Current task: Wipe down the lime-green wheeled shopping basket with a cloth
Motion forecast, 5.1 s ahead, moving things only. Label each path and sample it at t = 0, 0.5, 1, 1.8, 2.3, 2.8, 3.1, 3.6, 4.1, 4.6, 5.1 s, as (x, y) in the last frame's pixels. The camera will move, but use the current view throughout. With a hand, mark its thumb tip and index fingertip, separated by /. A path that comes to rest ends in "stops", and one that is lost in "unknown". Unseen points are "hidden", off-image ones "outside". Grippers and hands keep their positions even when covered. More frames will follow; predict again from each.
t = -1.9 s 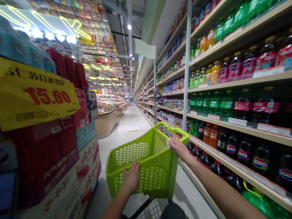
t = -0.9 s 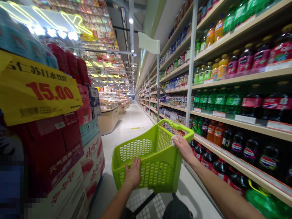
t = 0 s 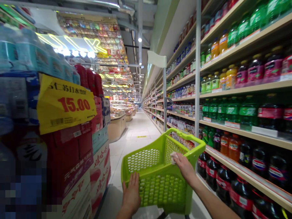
lime-green wheeled shopping basket: (161, 172) (161, 170) (160, 169) (162, 168) (163, 168) (164, 166) (165, 166) (163, 166) (163, 165) (164, 166) (164, 168)
small white cloth: (174, 158) (171, 158) (167, 158) (166, 164) (164, 173) (168, 189) (164, 195) (149, 184) (169, 196) (175, 204) (176, 198)
left hand: (135, 198)/(138, 173) (135, 195)/(136, 172) (129, 197)/(130, 174) (138, 199)/(142, 177) (143, 198)/(147, 178) (142, 195)/(146, 176) (142, 191)/(147, 175) (139, 187)/(148, 179) (148, 195)/(155, 179) (150, 212)/(157, 189) (148, 207)/(155, 185)
right hand: (176, 163)/(169, 159) (173, 163)/(167, 159) (169, 165)/(163, 160) (166, 169)/(160, 165) (172, 185)/(164, 174) (176, 202)/(168, 193) (168, 209)/(161, 201) (152, 202)/(147, 196) (173, 209)/(165, 201) (181, 213)/(172, 203) (184, 211)/(174, 199)

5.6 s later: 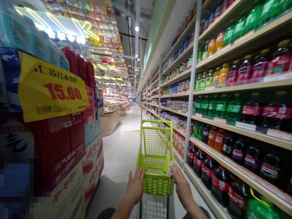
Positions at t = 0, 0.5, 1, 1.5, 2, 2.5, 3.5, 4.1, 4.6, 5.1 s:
small white cloth: (171, 169) (155, 173) (152, 174) (164, 179) (162, 178) (169, 178) (170, 174) (164, 174) (161, 175) (155, 173)
left hand: (139, 188)/(145, 171) (137, 191)/(142, 171) (142, 191)/(145, 173) (162, 177)/(162, 175) (158, 180)/(162, 176) (168, 182)/(170, 176) (169, 179)/(172, 174) (160, 179)/(164, 175) (157, 179)/(160, 172) (152, 177)/(155, 173)
right hand: (178, 184)/(170, 172) (158, 181)/(152, 175) (157, 181)/(150, 173) (173, 186)/(167, 168) (173, 186)/(167, 170) (176, 184)/(176, 168) (174, 178)/(171, 171) (171, 174)/(171, 166) (170, 174)/(172, 167) (169, 173)/(174, 167)

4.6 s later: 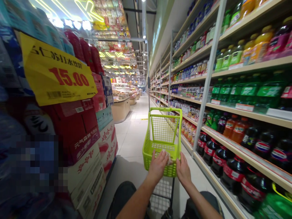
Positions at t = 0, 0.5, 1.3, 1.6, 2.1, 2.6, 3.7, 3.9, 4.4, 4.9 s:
lime-green wheeled shopping basket: (162, 142) (163, 142) (162, 144) (163, 143) (162, 143) (162, 144) (162, 142) (161, 142) (155, 145) (152, 147)
small white cloth: (167, 159) (162, 156) (166, 154) (150, 153) (152, 153) (152, 154) (166, 159) (169, 157) (173, 154) (168, 151)
left hand: (164, 161)/(167, 156) (158, 160)/(162, 156) (166, 161)/(168, 157) (150, 156)/(154, 152) (153, 156)/(156, 151) (152, 157)/(156, 152) (164, 158)/(166, 157) (170, 161)/(173, 157) (172, 159)/(174, 153) (165, 151)/(167, 146)
right hand: (177, 159)/(179, 152) (175, 158)/(181, 152) (178, 158)/(177, 154) (177, 157)/(180, 153) (180, 158)/(180, 153) (179, 158)/(180, 153) (184, 154)/(187, 148) (174, 157)/(172, 152) (176, 160)/(176, 151) (173, 158)/(172, 149)

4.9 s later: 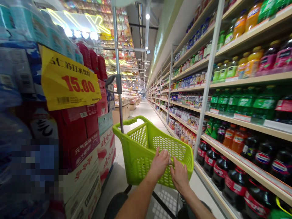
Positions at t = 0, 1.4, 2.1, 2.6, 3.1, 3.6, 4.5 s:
lime-green wheeled shopping basket: (153, 155) (155, 159) stops
small white cloth: (169, 159) (145, 148) (138, 142) (136, 140) (138, 142) (143, 145) (149, 146)
left hand: (166, 160)/(169, 154) (142, 150)/(145, 145) (135, 145)/(140, 140) (133, 143)/(138, 138) (135, 144)/(139, 139) (141, 148)/(145, 144) (148, 145)/(146, 138)
right hand: (174, 168)/(173, 158) (177, 170)/(174, 159) (180, 170)/(176, 159) (181, 170)/(176, 159) (181, 171)/(177, 159) (181, 171)/(176, 159) (149, 145)/(152, 139)

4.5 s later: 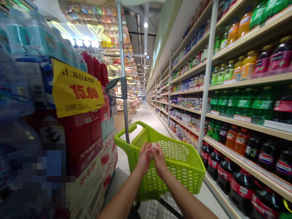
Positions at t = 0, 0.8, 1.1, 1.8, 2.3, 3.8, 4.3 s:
small white cloth: (153, 148) (179, 160) (194, 162) (194, 163) (188, 161) (202, 164) (187, 161)
left hand: (152, 148)/(149, 140) (136, 158)/(140, 146) (138, 159)/(143, 146) (138, 159)/(142, 146) (141, 158)/(142, 146) (136, 156)/(142, 146) (136, 158)/(143, 147)
right hand: (152, 147)/(155, 141) (182, 164)/(176, 157) (195, 167)/(189, 159) (196, 167)/(190, 159) (193, 166)/(187, 157) (204, 167)/(197, 159) (192, 166)/(186, 157)

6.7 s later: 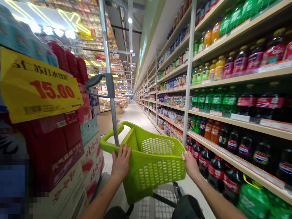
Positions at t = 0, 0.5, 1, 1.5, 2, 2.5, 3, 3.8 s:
small white cloth: (184, 156) (184, 156) (180, 155) (172, 155) (163, 157) (150, 155) (127, 150) (110, 105)
left hand: (125, 163)/(130, 148) (125, 163)/(130, 148) (126, 163)/(131, 148) (126, 164)/(131, 148) (127, 164)/(132, 148) (128, 164)/(132, 149) (110, 161)/(114, 143) (105, 163)/(111, 144)
right hand: (183, 159)/(177, 153) (184, 159)/(180, 154) (176, 160)/(171, 153) (175, 160)/(169, 153) (167, 160)/(162, 154) (155, 158)/(149, 151) (131, 152)/(125, 147) (111, 118)/(105, 115)

